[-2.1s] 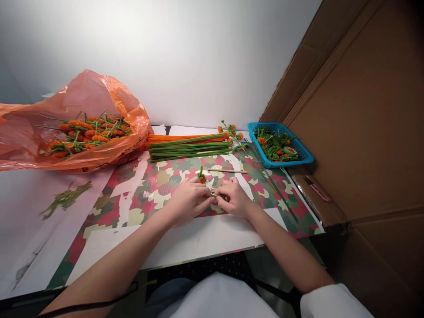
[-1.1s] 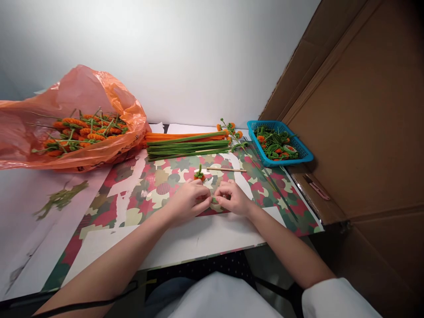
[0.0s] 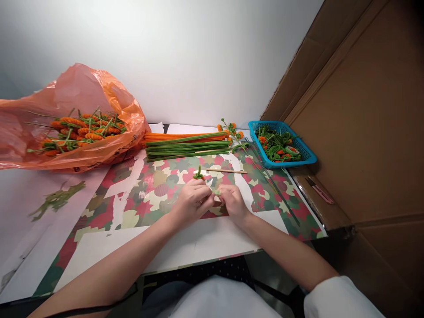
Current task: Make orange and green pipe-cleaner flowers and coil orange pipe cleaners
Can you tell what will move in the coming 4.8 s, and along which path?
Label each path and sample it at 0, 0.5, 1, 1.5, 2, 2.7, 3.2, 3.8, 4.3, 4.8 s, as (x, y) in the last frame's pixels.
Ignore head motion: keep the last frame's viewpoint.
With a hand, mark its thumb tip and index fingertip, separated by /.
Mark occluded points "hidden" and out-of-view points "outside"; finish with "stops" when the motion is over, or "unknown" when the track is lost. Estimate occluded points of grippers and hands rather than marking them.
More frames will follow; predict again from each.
orange pipe-cleaner flower with green stem: (199, 175) (199, 175) (199, 175) (196, 174) (197, 177) (198, 177) (201, 178) (201, 182) (201, 186) (198, 191)
roll of green floral tape: (222, 197) (232, 180) stops
strip of green floral tape: (215, 193) (205, 187) (201, 181) (198, 177) (201, 177) hidden hidden hidden hidden hidden
left hand: (213, 192)/(205, 206) (194, 181)/(212, 184) (183, 173)/(187, 171) (198, 178)/(199, 175) (197, 177)/(199, 180) (197, 176)/(196, 183) (200, 179)/(198, 187) (199, 183)/(199, 189) (202, 186)/(201, 190) (203, 191)/(204, 196)
right hand: (220, 190)/(226, 201) (229, 180)/(228, 180) (208, 184)/(211, 190) (202, 177)/(206, 183) (204, 177)/(207, 181) (205, 170)/(201, 182) (203, 178)/(203, 183) (205, 178)/(204, 184) (205, 181)/(204, 187) (205, 183)/(204, 190)

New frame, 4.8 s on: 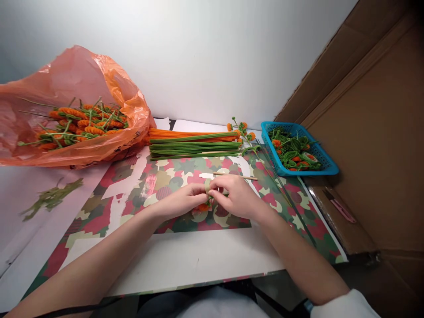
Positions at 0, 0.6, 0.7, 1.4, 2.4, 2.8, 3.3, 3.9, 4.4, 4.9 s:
orange pipe-cleaner flower with green stem: (205, 205) (204, 195) (205, 197) (204, 190) (204, 187) (205, 189) (207, 195) (210, 214) (212, 211) (210, 215)
left hand: (210, 199)/(210, 205) (209, 190)/(206, 196) (207, 190)/(205, 196) (202, 189)/(205, 196) (205, 190)/(206, 192) (206, 192)/(208, 192) (207, 194)/(209, 197) (212, 206)/(215, 216) (214, 202)/(212, 209) (214, 207)/(214, 214)
right hand: (212, 191)/(211, 199) (215, 194)/(209, 200) (217, 195)/(211, 201) (207, 191)/(208, 191) (208, 188)/(208, 188) (208, 188)/(210, 189) (208, 191)/(209, 193) (212, 206)/(211, 206) stops

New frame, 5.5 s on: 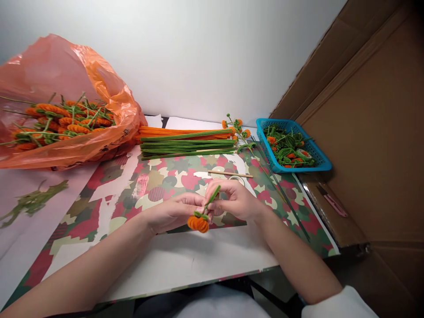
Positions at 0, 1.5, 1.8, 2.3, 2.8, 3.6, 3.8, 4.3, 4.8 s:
orange pipe-cleaner flower with green stem: (200, 220) (201, 204) (202, 194) (201, 194) (200, 193) (200, 212) (202, 214) (208, 204) (202, 219)
left hand: (207, 211)/(210, 218) (207, 198)/(204, 203) (210, 203)/(209, 188) (204, 184)/(205, 190) (206, 195)/(205, 194) (205, 203)/(202, 212) (208, 205)/(208, 213) (210, 196)/(208, 204) (209, 211)/(212, 218)
right hand: (206, 205)/(207, 207) (211, 192)/(207, 197) (212, 186)/(208, 191) (211, 186)/(210, 192) (208, 187)/(208, 193) (206, 198)/(207, 204) (206, 198)/(208, 204) (207, 192)/(212, 199) (205, 202)/(211, 209)

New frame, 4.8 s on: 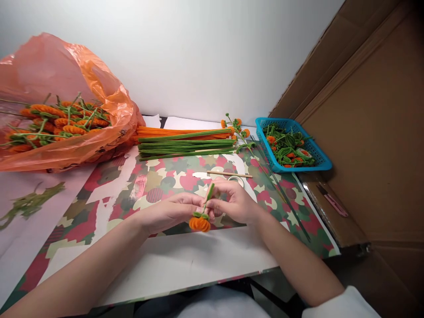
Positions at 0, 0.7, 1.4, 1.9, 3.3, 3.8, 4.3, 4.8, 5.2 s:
orange pipe-cleaner flower with green stem: (200, 221) (202, 207) (200, 221) (203, 212) (195, 222) (200, 211) (203, 210) (211, 205) (210, 209)
left hand: (207, 212)/(210, 219) (207, 196)/(207, 202) (208, 210)/(200, 218) (213, 202)/(204, 214) (206, 209)/(205, 220) (211, 201)/(208, 214) (210, 200)/(206, 211) (212, 200)/(209, 202) (212, 199)/(212, 209)
right hand: (204, 203)/(210, 210) (207, 194)/(215, 201) (205, 201)/(212, 208) (207, 196)/(210, 201) (201, 202)/(205, 201) (205, 195)/(223, 182) (207, 193)/(223, 181) (210, 190)/(229, 180) (211, 190)/(230, 181)

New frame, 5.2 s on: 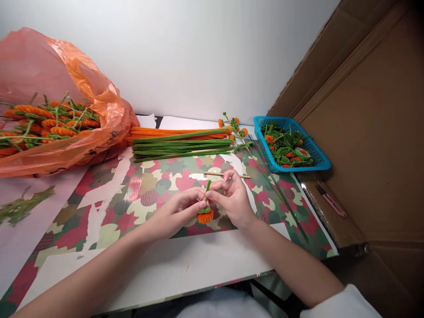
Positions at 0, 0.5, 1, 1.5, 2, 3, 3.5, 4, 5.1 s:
orange pipe-cleaner flower with green stem: (205, 213) (199, 219) (201, 223) (201, 214) (201, 222) (203, 231) (200, 223) stops
left hand: (208, 203)/(208, 212) (206, 208)/(208, 216) (206, 210)/(210, 218) (210, 208)/(205, 215) (208, 213)/(202, 223) (207, 217)/(209, 228) (208, 208)/(208, 221) (209, 204)/(212, 214) (207, 206)/(208, 216)
right hand: (206, 193)/(227, 183) (204, 204)/(217, 182) (207, 198)/(212, 181) (203, 199)/(220, 185) (206, 201)/(213, 183) (205, 202)/(214, 185) (204, 202)/(217, 186) stops

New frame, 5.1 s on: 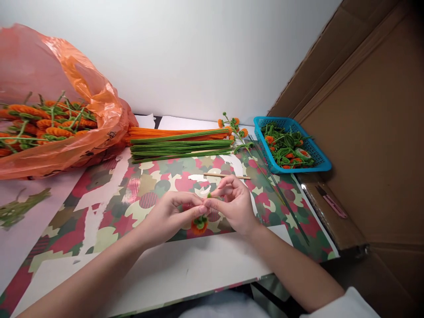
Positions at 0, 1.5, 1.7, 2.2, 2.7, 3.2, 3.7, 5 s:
orange pipe-cleaner flower with green stem: (199, 223) (188, 230) (193, 228) (191, 229) (189, 227) (183, 234) (185, 231) (185, 175)
left hand: (207, 209)/(209, 218) (206, 212)/(204, 229) (208, 212)/(204, 216) (209, 210)/(207, 218) (209, 207)/(209, 218) (208, 209)/(204, 224) (207, 208)/(200, 224) (198, 186)/(198, 192)
right hand: (203, 202)/(219, 190) (203, 204)/(219, 190) (204, 202)/(220, 191) (203, 201)/(220, 192) (205, 201)/(220, 192) (206, 202)/(220, 193) (205, 204)/(219, 196) (195, 205)/(210, 201)

